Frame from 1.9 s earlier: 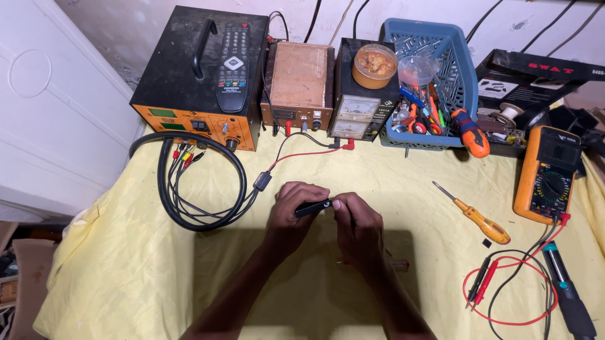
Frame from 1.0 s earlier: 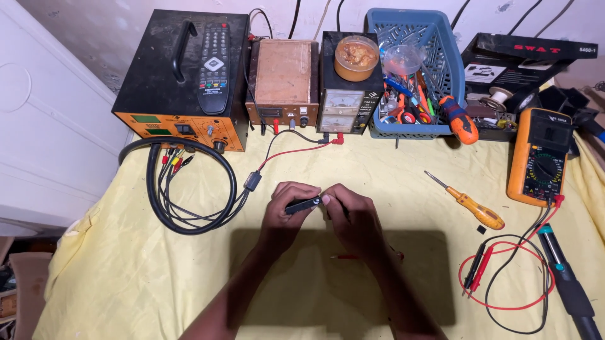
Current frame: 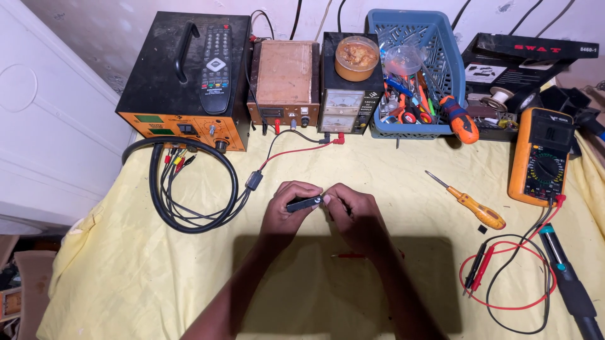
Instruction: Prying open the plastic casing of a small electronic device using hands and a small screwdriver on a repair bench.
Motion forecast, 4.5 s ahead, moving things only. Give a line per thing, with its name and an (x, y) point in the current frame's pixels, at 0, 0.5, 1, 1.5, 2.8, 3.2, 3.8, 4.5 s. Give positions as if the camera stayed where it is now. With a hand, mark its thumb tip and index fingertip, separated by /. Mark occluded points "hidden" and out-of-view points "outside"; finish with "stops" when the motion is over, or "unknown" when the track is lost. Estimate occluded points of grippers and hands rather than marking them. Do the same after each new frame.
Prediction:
small black plastic electronic device: (303, 204) (304, 205) (297, 194) (285, 189) (290, 199) (290, 205) (301, 197) (299, 188)
left hand: (319, 204)/(318, 196) (320, 205)/(318, 196) (314, 195)/(313, 182) (283, 181)/(282, 172) (280, 183)/(293, 181) (297, 188)/(296, 193) (309, 199)/(312, 185) (304, 198)/(303, 165)
right hand: (328, 198)/(328, 213) (327, 200)/(328, 215) (342, 190)/(338, 204) (344, 185)/(336, 190) (330, 193)/(324, 197) (325, 197)/(318, 190) (315, 203)/(306, 195) (315, 197)/(314, 190)

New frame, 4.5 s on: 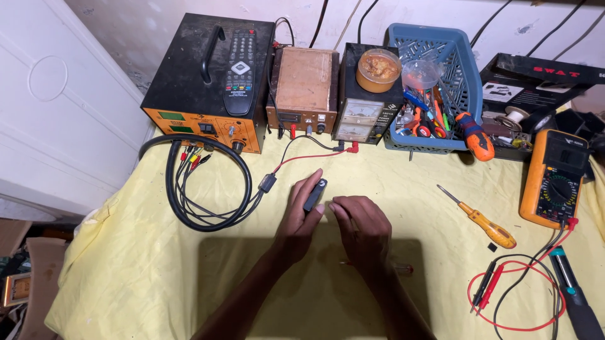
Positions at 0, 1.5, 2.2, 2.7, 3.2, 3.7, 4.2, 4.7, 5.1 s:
small black plastic electronic device: (315, 195) (322, 222) (322, 221) (322, 222) (318, 217) (319, 218) (322, 218) (323, 219) (326, 221)
thin metal pry tool: (359, 223) (357, 236) stops
left hand: (320, 205)/(321, 172) (328, 210)/(326, 210) (327, 210)/(327, 210) (328, 213)/(326, 210) (327, 212)/(323, 203) (327, 213)/(322, 203) (327, 209)/(326, 206) stops
right hand: (332, 204)/(331, 197) (332, 207)/(326, 212) (332, 209)/(330, 218) (332, 213)/(332, 222) (331, 209)/(328, 220) (329, 210)/(331, 225) (332, 210)/(333, 222) stops

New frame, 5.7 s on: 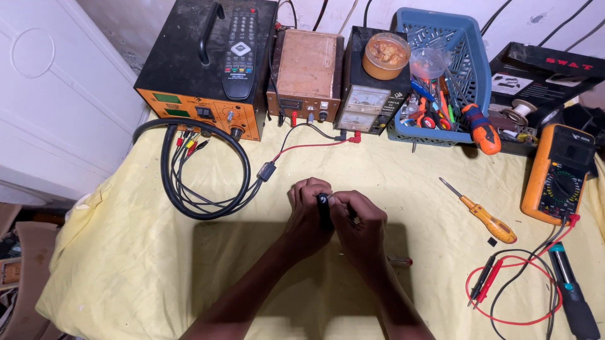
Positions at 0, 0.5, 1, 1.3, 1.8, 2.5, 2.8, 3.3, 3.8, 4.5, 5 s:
thin metal pry tool: (358, 225) (360, 226) (361, 227) (362, 229) (369, 246) (364, 256) (369, 258) (369, 245) (379, 233) (367, 228) (373, 220)
left hand: (333, 202)/(328, 198) (332, 201)/(330, 201) (332, 202)/(329, 201) (330, 202)/(328, 199) (326, 211)/(326, 196) (320, 218)/(326, 193) (321, 213)/(326, 195) (328, 204)/(328, 196) (334, 203)/(331, 196) (324, 206)/(333, 191) (326, 209)/(334, 191)
right hand: (335, 198)/(329, 207) (335, 199)/(330, 208) (334, 200)/(332, 208) (334, 202)/(333, 210) (334, 216)/(336, 220) (336, 227)/(336, 227) (337, 221)/(336, 225) (331, 206)/(329, 214) (336, 200)/(339, 216) (340, 193)/(332, 200) (339, 192)/(332, 196)

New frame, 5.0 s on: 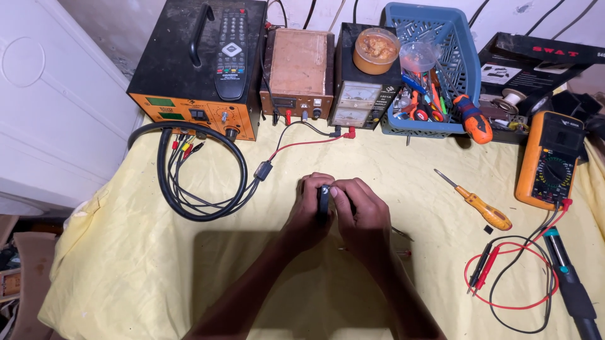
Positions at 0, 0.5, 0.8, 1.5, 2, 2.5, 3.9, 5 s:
right hand: (336, 187)/(329, 192) (337, 188)/(331, 193) (336, 191)/(331, 196) (337, 190)/(332, 197) (335, 193)/(330, 202) (333, 194)/(331, 207) (335, 191)/(334, 205) (336, 190)/(336, 204)

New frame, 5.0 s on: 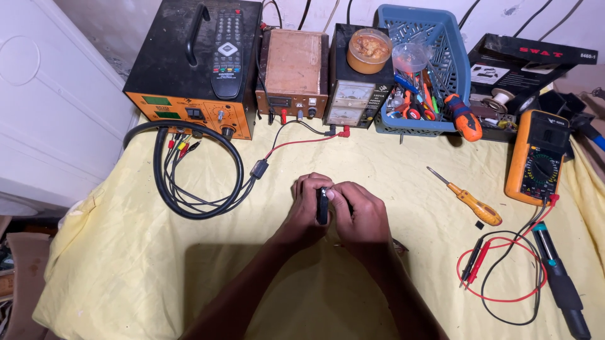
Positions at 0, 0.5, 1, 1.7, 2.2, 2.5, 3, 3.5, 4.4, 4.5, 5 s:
small black plastic electronic device: (322, 206) (324, 205) (304, 192) (300, 192) (283, 193) (286, 188) (310, 162) (304, 141) (315, 166) (321, 174) (323, 182)
thin metal pry tool: (366, 220) (369, 217) (361, 274) (359, 298) (382, 201) (374, 196) (373, 197) (374, 197) (383, 197) (392, 199) (364, 205)
left hand: (322, 206)/(330, 186) (322, 208)/(331, 186) (310, 203)/(310, 178) (284, 161)/(302, 162) (267, 167)/(289, 165) (267, 164)/(288, 164) (311, 159)/(300, 137) (268, 119)/(301, 125) (338, 174)/(317, 146) (339, 181)/(322, 159) (333, 179)/(323, 168)
right hand: (331, 187)/(331, 200) (333, 188)/(334, 200) (320, 269)/(321, 276) (336, 290)/(332, 296) (353, 200)/(341, 194) (346, 200)/(335, 192) (344, 198)/(336, 189) (348, 197)/(339, 187) (366, 188)/(363, 192) (378, 182)/(370, 179) (336, 182)/(334, 186)

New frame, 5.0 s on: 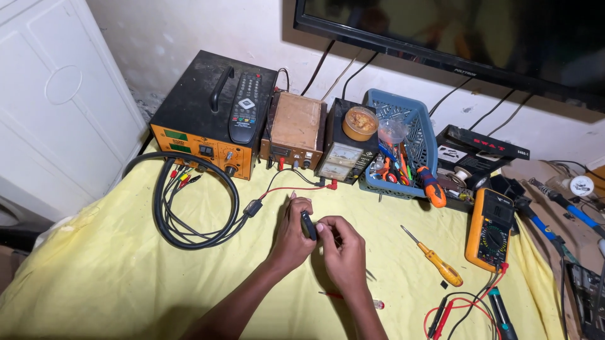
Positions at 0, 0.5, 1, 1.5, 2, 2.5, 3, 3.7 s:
thin metal pry tool: (344, 251) (341, 254) (342, 256) (346, 260) (344, 262) (344, 256) (355, 263) (368, 250)
left hand: (318, 225)/(310, 213) (314, 226)/(315, 218) (315, 227)/(317, 218) (318, 226)/(318, 217) (320, 228)/(320, 218) (322, 228)/(321, 219) (313, 226)/(314, 214) (317, 226)/(318, 210)
right hand: (321, 227)/(319, 231) (324, 230)/(318, 235) (325, 231)/(319, 235) (326, 233)/(323, 234) (326, 233)/(323, 236) (328, 234)/(324, 238) (333, 232)/(328, 235) (362, 222)/(357, 222)

